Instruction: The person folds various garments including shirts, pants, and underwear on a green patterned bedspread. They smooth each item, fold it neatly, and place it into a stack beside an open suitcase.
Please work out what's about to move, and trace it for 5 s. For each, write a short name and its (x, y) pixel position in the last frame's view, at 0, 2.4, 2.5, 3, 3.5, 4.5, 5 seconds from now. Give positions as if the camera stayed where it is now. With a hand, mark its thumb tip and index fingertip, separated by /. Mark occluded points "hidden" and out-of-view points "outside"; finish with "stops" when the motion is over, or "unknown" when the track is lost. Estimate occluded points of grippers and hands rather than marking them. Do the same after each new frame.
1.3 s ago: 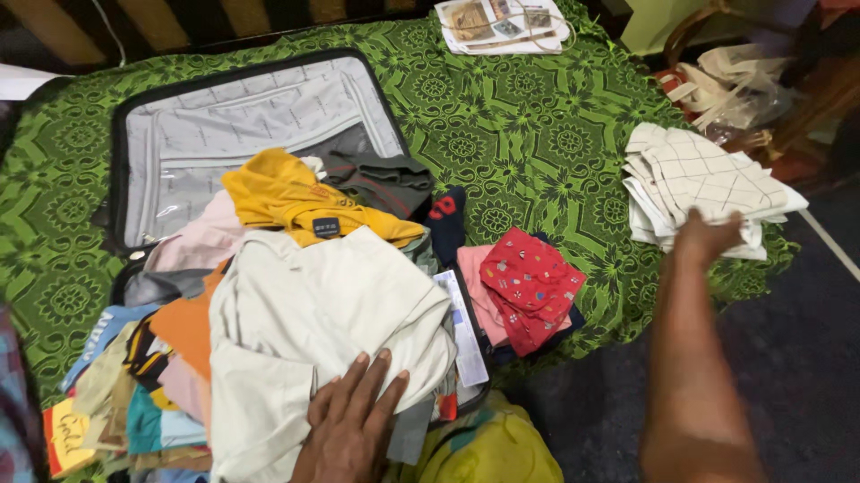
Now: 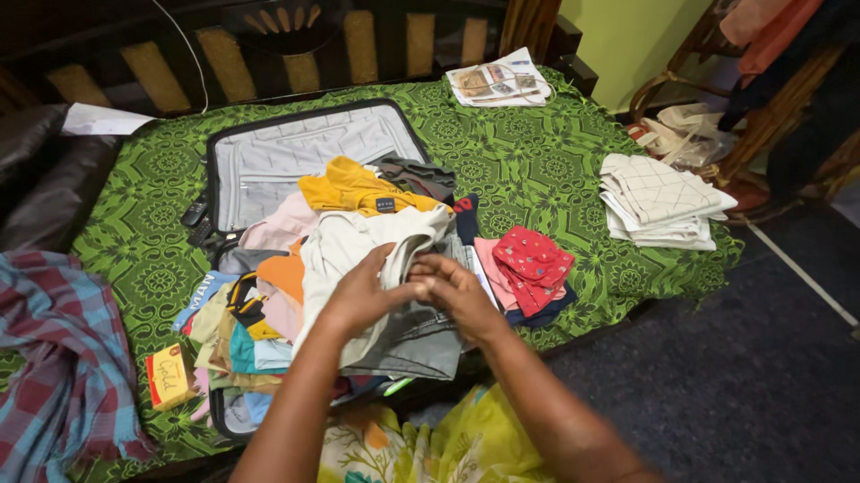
plain white long-sleeved shirt: (365, 266) (511, 121) (461, 108) (378, 291) (387, 295) stops
right hand: (428, 280)/(418, 261) (569, 175)/(574, 172) (594, 164)/(598, 156) (549, 312)/(536, 299) (571, 311)/(560, 300) (458, 432)/(457, 360) (460, 412)/(432, 397)

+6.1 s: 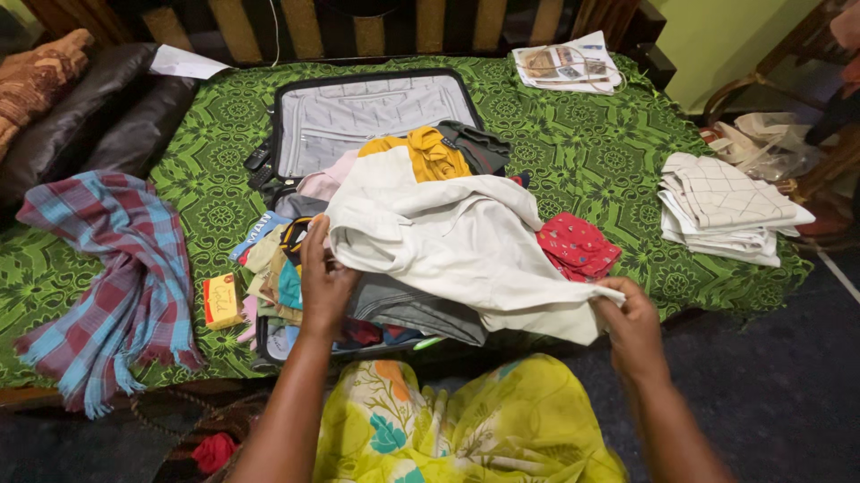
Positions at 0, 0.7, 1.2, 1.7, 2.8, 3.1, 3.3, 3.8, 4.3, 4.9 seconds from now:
plain white long-sleeved shirt: (450, 244) (483, 235) (554, 188) (501, 186) (481, 274) (471, 278) (462, 273) (452, 261) (446, 258) (442, 257)
left hand: (364, 261)/(329, 221) (395, 167)/(402, 156) (457, 59)/(471, 16) (393, 64)/(377, 27) (390, 231)/(390, 220) (448, 278)/(445, 255) (462, 289)/(458, 264) (468, 297)/(463, 272) (464, 303)/(460, 276) (457, 302)/(458, 279)
right hand: (596, 297)/(595, 287) (556, 321)/(557, 268) (845, 238)/(851, 205) (674, 108)/(669, 101) (550, 247)/(539, 237) (521, 265)/(517, 253) (503, 277)/(499, 271) (485, 294)/(485, 284) (480, 308)/(482, 299) (460, 344)/(472, 303)

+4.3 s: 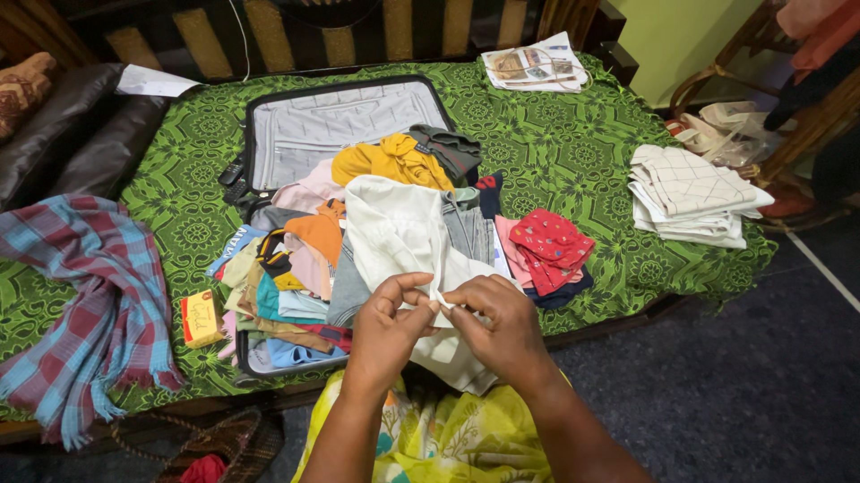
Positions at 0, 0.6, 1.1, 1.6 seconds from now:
plain white long-sleeved shirt: (414, 262) (409, 261) (414, 263) (415, 288)
left hand: (435, 305)/(430, 279) (428, 305)/(428, 282) (442, 308)/(437, 279) (348, 230)/(371, 204)
right hand: (449, 309)/(450, 300) (430, 345)/(439, 305) (459, 320)/(453, 299) (470, 341)/(461, 328)

